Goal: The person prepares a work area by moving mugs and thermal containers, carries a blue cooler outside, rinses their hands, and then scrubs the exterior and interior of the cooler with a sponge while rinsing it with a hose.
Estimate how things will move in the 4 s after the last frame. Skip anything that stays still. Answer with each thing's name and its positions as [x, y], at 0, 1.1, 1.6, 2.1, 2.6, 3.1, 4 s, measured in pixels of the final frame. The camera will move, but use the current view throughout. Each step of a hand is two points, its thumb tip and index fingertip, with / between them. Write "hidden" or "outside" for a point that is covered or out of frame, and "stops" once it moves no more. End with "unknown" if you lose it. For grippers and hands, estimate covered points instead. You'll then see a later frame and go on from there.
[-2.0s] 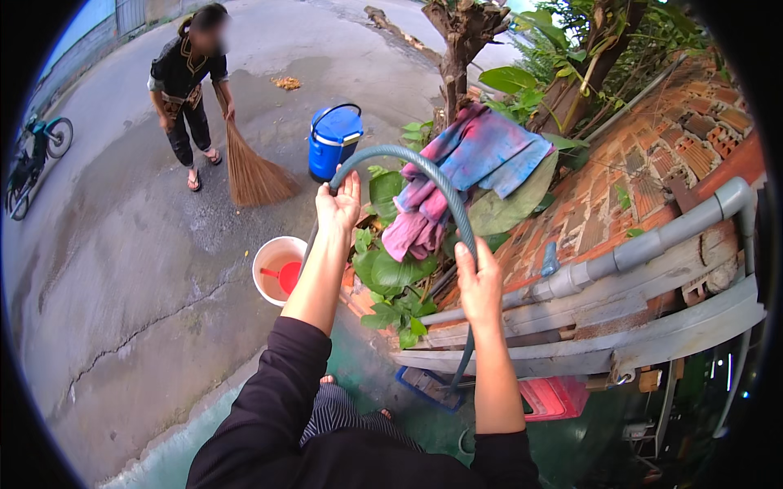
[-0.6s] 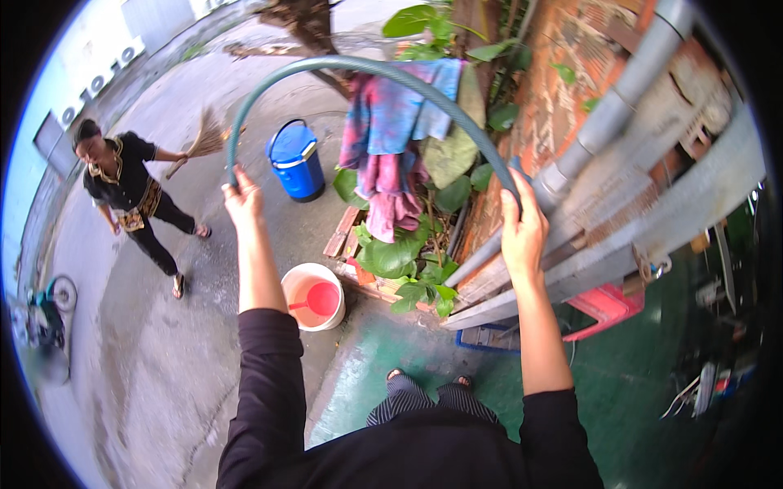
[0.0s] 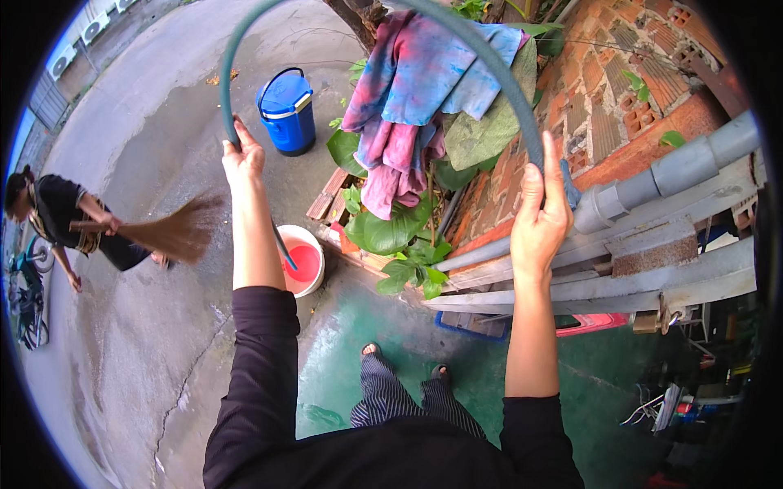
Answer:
blue-green garden hose: [447, 17] [480, 123] [448, 130] [384, 168] [384, 168] [384, 168] [545, 327]
left hand: [222, 141]/[234, 122] [240, 147]/[247, 131] [232, 137]/[238, 125] [333, 278]/[344, 283] [497, 407]/[493, 407] [527, 367]/[522, 369] [529, 311]/[528, 306]
right hand: [534, 165]/[549, 137] [474, 184]/[492, 152] [472, 224]/[490, 188] [500, 412]/[502, 401] [518, 467]/[518, 461] [554, 422]/[553, 418] [518, 366]/[510, 374]

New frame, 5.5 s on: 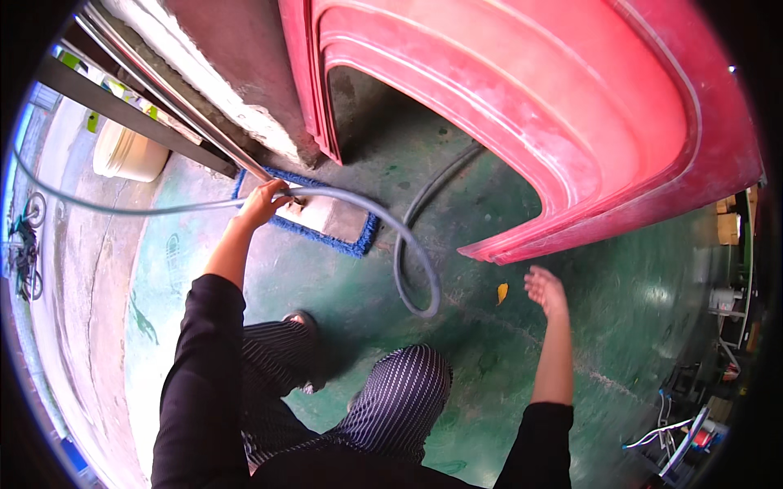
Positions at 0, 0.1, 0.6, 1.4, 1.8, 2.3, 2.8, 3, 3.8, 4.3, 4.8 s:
blue-green garden hose: [361, 202] [344, 226] [259, 297] [124, 146] hidden hidden hidden hidden hidden hidden hidden
left hand: [288, 199]/[284, 190] [281, 198]/[279, 185] [265, 282]/[262, 255] [195, 404]/[195, 384] [46, 314]/[47, 311] [25, 275]/[28, 273] unknown
right hand: [537, 273]/[532, 269] [503, 327]/[503, 312] [368, 380]/[388, 320] [278, 280]/[304, 247] unknown

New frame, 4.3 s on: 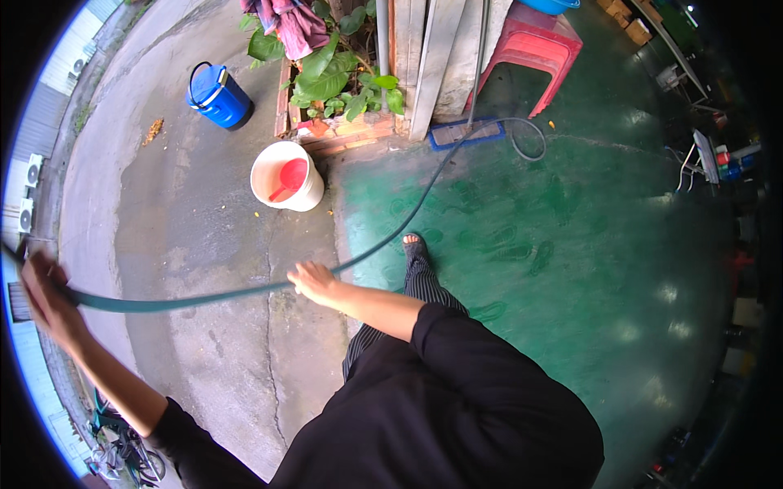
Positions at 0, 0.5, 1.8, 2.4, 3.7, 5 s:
blue-green garden hose: [245, 292] [236, 207] [353, 436] [325, 398] [529, 462] [298, 367]
left hand: [37, 264]/[42, 252] [105, 472]/[102, 470] [72, 268]/[71, 256] [108, 453]/[103, 442] [182, 390]/[175, 376] [166, 392]/[161, 377]
right hand: [300, 288]/[296, 278] [339, 147]/[341, 135] [462, 396]/[467, 389] [400, 327]/[397, 332] unknown

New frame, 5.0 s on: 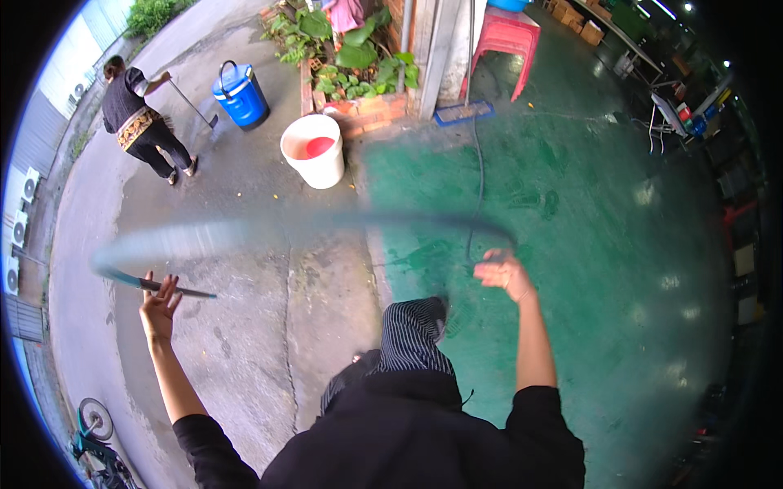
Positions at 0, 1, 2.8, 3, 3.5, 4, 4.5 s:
blue-green garden hose: [367, 221] outside [262, 88] [274, 79] [285, 43] [275, 37] [281, 45]
left hand: [157, 287]/[157, 271] [244, 72]/[240, 72] [295, 117]/[290, 115] [301, 119]/[298, 114] [279, 81]/[277, 82] [261, 56]/[259, 55] [280, 69]/[276, 68]
right hand: [499, 258]/[489, 258] outside unknown

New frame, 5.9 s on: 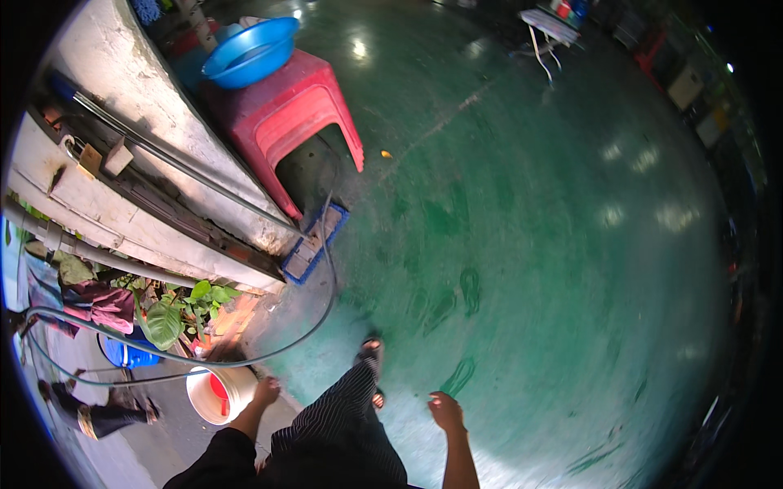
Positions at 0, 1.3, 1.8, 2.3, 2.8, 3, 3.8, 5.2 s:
left hand: [279, 389]/[275, 380] [384, 132]/[382, 139] [338, 19]/[337, 20] [281, 27]/[278, 26] [261, 47]/[256, 49] [267, 46]/[263, 50] [274, 42]/[272, 45] outside
right hand: [430, 405]/[433, 397] [462, 56]/[457, 57] [424, 23]/[426, 24] [275, 13]/[272, 15] [219, 86]/[219, 89] [217, 107]/[218, 108] [222, 124]/[216, 129] [344, 12]/[345, 19]

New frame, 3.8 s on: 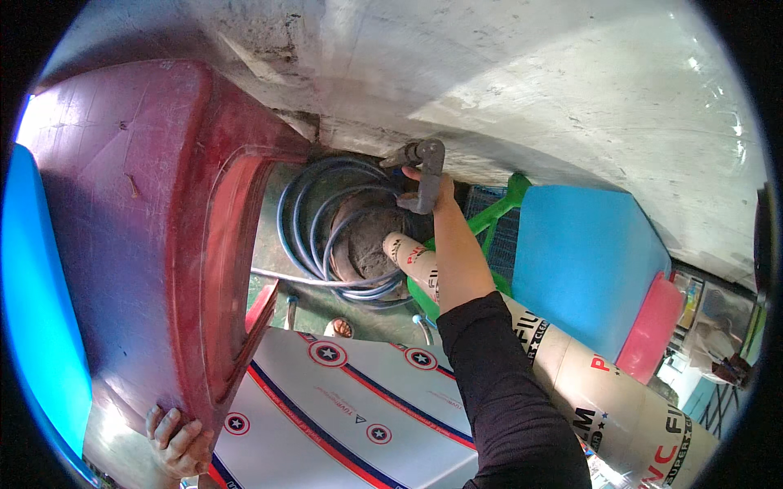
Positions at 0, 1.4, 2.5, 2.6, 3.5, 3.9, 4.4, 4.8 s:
right hand: [408, 173]/[424, 161] outside unknown

